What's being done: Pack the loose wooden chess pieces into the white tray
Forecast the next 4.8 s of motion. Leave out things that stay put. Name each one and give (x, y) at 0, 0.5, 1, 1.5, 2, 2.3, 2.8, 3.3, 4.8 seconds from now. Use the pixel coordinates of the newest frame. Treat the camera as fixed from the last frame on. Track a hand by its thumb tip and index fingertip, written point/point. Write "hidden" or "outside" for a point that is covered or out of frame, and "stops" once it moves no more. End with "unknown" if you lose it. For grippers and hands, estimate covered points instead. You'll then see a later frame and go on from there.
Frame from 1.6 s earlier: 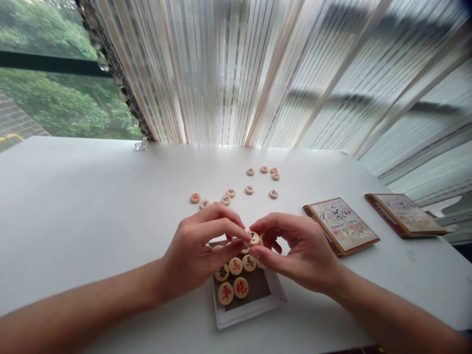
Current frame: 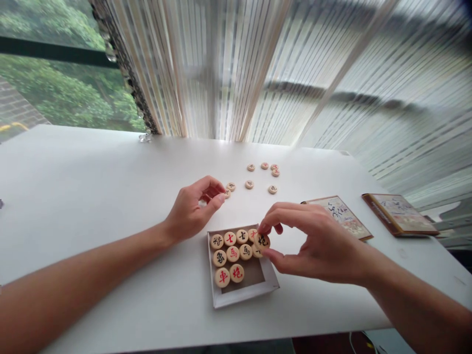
wooden chess piece with black cannon character: (262, 241) (256, 271) (251, 271) stops
wooden chess piece with black cannon character: (272, 189) (272, 189) (272, 189) (272, 189) (272, 189) (272, 189) (272, 189) (272, 189) (227, 197)
right hand: (263, 249)/(265, 242) (260, 277)/(256, 274) (254, 276)/(255, 284) (254, 274)/(255, 283) (254, 274)/(254, 281) (255, 273)/(253, 281) (267, 257)/(265, 263) (281, 195)/(278, 188) (224, 195)/(226, 196)

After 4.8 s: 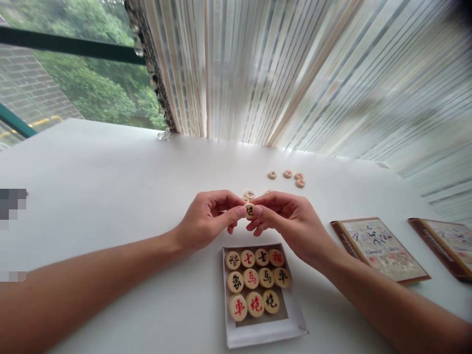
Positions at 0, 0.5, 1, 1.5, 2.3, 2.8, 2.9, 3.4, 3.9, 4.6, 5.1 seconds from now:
left hand: (253, 212)/(249, 215) (253, 212)/(252, 212) (250, 211)/(255, 207) (253, 213)/(255, 201) (256, 221)/(255, 208) (256, 218)/(256, 206) (257, 219)/(258, 209) (255, 217)/(254, 203) (255, 220)/(258, 213) (253, 218)/(254, 207) (252, 216)/(253, 207)
right hand: (249, 209)/(248, 208) (247, 219)/(250, 209) (251, 209)/(251, 203) (251, 208)/(248, 201) (252, 208)/(246, 204) (246, 222)/(247, 204) (246, 221)/(248, 205) (253, 207)/(247, 201) (245, 219)/(249, 211) stops

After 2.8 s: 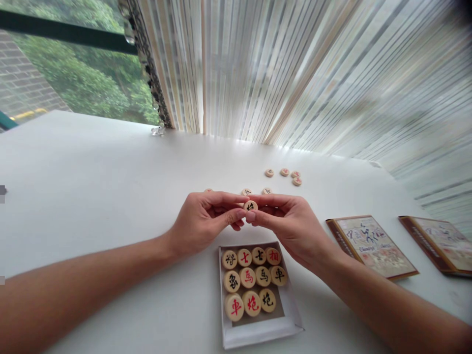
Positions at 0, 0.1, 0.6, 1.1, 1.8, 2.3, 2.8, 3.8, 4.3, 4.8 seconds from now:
left hand: (253, 217)/(253, 205) (253, 218)/(255, 207) (251, 216)/(251, 202) (252, 219)/(254, 211) (250, 216)/(251, 205) (249, 215)/(250, 205) (246, 215)/(249, 206) (250, 214)/(249, 205) (249, 211)/(250, 204) (257, 227)/(254, 212)
right hand: (243, 221)/(244, 202) (243, 220)/(245, 204) (250, 206)/(243, 200) (242, 218)/(245, 210) (245, 217)/(242, 200) (243, 220)/(242, 203) (241, 225)/(242, 203) (243, 225)/(245, 203) (245, 215)/(244, 201) (245, 214)/(245, 213)

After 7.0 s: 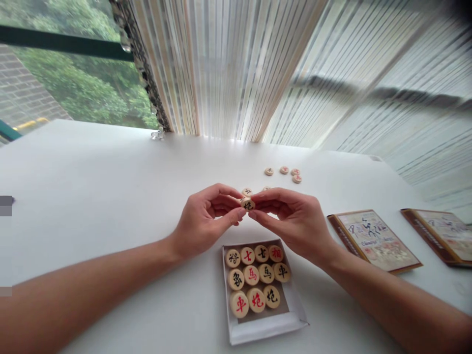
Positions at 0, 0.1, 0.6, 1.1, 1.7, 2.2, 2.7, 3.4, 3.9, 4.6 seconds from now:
wooden chess piece with black cannon character: (248, 204) (248, 204) (249, 205) (249, 204) (250, 205) (251, 215) (249, 210) (248, 212) (248, 217) (275, 228)
left hand: (249, 214)/(244, 201) (249, 214)/(245, 203) (253, 215)/(250, 201) (252, 214)/(248, 198) (254, 217)/(253, 208) (255, 228)/(257, 210) (257, 227)/(256, 207) (252, 223)/(253, 207) (244, 220)/(247, 219) (235, 219)/(251, 218)
right hand: (246, 218)/(250, 201) (249, 216)/(249, 201) (247, 224)/(249, 201) (249, 220)/(250, 199) (247, 211)/(246, 211) (239, 234)/(247, 221) (249, 214)/(250, 221) (244, 221)/(247, 223) (247, 235)/(241, 215) (274, 241)/(272, 233)

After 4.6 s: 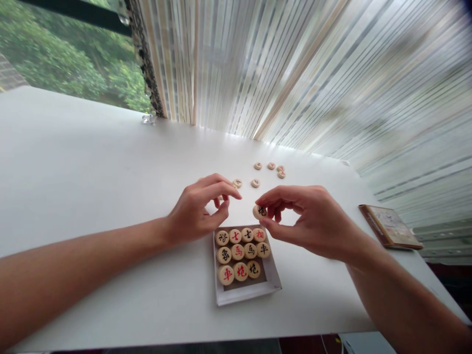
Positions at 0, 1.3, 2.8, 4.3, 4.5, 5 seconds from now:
wooden chess piece with black cannon character: (260, 210) (255, 269) stops
left hand: (226, 203)/(240, 202) (227, 203)/(240, 206) (221, 185)/(229, 186) stops
right hand: (259, 221)/(258, 215) (262, 274)/(254, 273) (268, 157)/(268, 162) (261, 176)/(263, 180) (265, 173)/(263, 176) (258, 182)/(256, 178)

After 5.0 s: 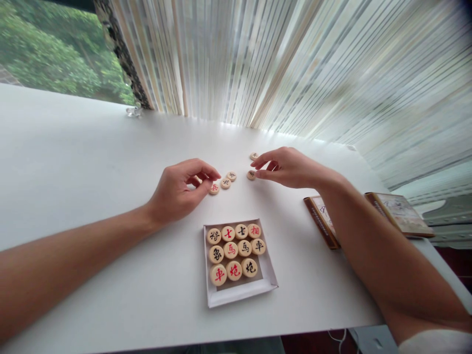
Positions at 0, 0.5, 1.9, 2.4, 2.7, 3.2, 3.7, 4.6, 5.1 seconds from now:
wooden chess piece with red soldier character: (214, 189) (214, 189) (225, 179) (223, 181) (227, 185) (227, 184) (229, 189) (227, 192) (230, 188)
left hand: (211, 181)/(218, 181) (201, 178)/(212, 166) (225, 186)/(223, 179) (225, 186)/(222, 183) (231, 189)/(227, 192) (230, 185)/(229, 189) (232, 190)/(232, 189) (234, 193)/(233, 192) (233, 194)/(234, 183)
right hand: (253, 174)/(252, 169) (251, 174)/(246, 172) (217, 188)/(224, 192) (216, 186)/(217, 186) (217, 194)/(221, 194) (221, 184)/(223, 190) (228, 188)/(225, 189) (223, 193)/(226, 186) (225, 195)/(225, 183)

